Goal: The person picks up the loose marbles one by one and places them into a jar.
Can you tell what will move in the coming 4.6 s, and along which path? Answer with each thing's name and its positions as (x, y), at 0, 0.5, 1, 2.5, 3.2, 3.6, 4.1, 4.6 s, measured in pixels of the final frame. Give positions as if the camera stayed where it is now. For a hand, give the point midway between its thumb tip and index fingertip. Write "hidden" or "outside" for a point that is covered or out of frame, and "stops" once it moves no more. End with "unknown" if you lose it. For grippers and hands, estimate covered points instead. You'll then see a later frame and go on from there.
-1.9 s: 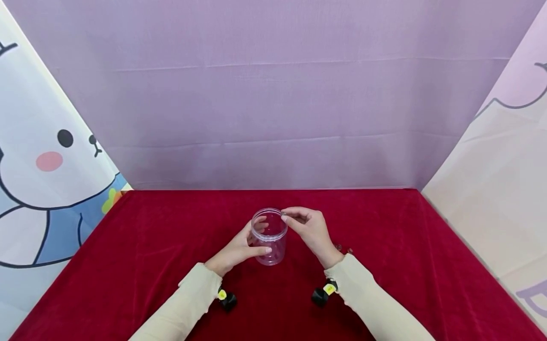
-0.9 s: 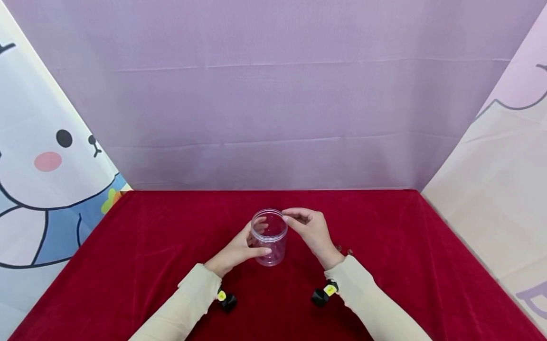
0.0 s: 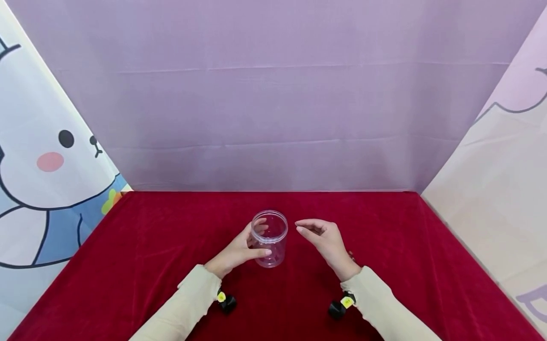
right hand: (295, 227) (310, 233) (322, 239) (348, 244) (352, 251) (352, 255) (351, 259) (348, 260)

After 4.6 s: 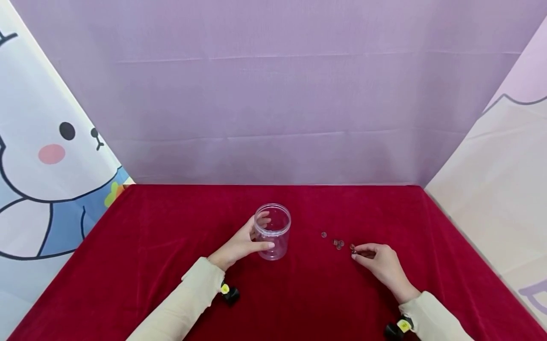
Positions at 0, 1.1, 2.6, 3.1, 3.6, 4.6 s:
small translucent brown marble: (355, 253) (355, 252) (353, 252) (348, 251) (344, 251) (332, 245)
right hand: (352, 254) (352, 255) (350, 254) (346, 254) (342, 254) (331, 247)

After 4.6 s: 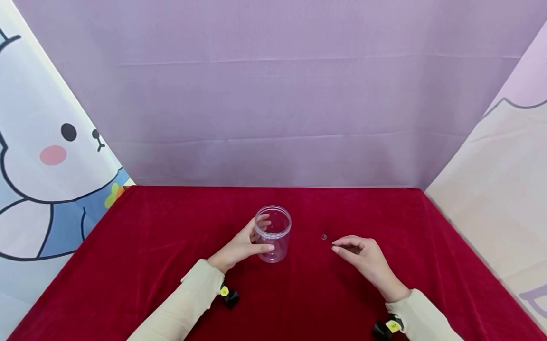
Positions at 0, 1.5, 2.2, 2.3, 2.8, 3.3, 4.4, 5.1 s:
small translucent brown marble: (332, 246) (310, 234) (299, 223) (297, 222) (293, 216) (288, 214) (285, 214) hidden
right hand: (331, 248) (308, 237) (297, 225) (296, 224) (292, 217) (287, 217) stops

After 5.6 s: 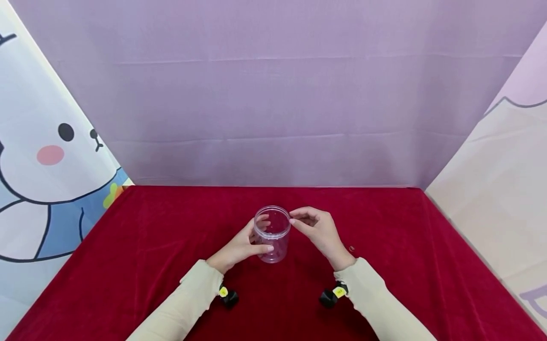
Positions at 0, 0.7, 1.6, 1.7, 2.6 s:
right hand: (288, 218) (301, 224) (312, 230) (313, 231) (319, 233)

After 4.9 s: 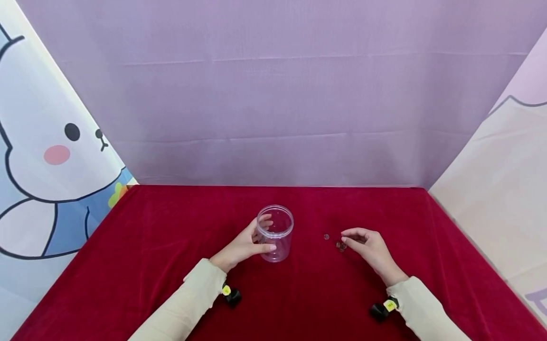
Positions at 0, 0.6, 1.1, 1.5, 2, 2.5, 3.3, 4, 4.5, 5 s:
right hand: (340, 237) (348, 241) (351, 243) stops

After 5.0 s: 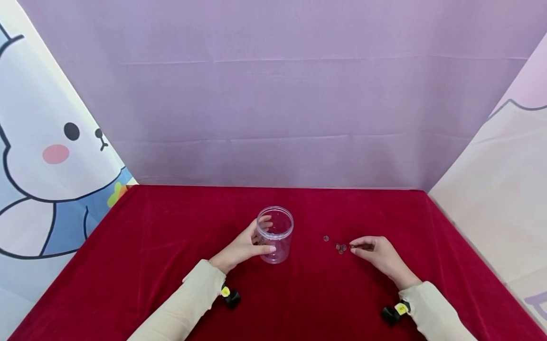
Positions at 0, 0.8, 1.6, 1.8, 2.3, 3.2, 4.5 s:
small dark brown marble: (352, 247) (346, 245) (337, 242) (334, 241) (328, 239) (318, 237) (302, 231)
right hand: (350, 249) (344, 247) (335, 246) (333, 245) (326, 242) (317, 240) (300, 233)

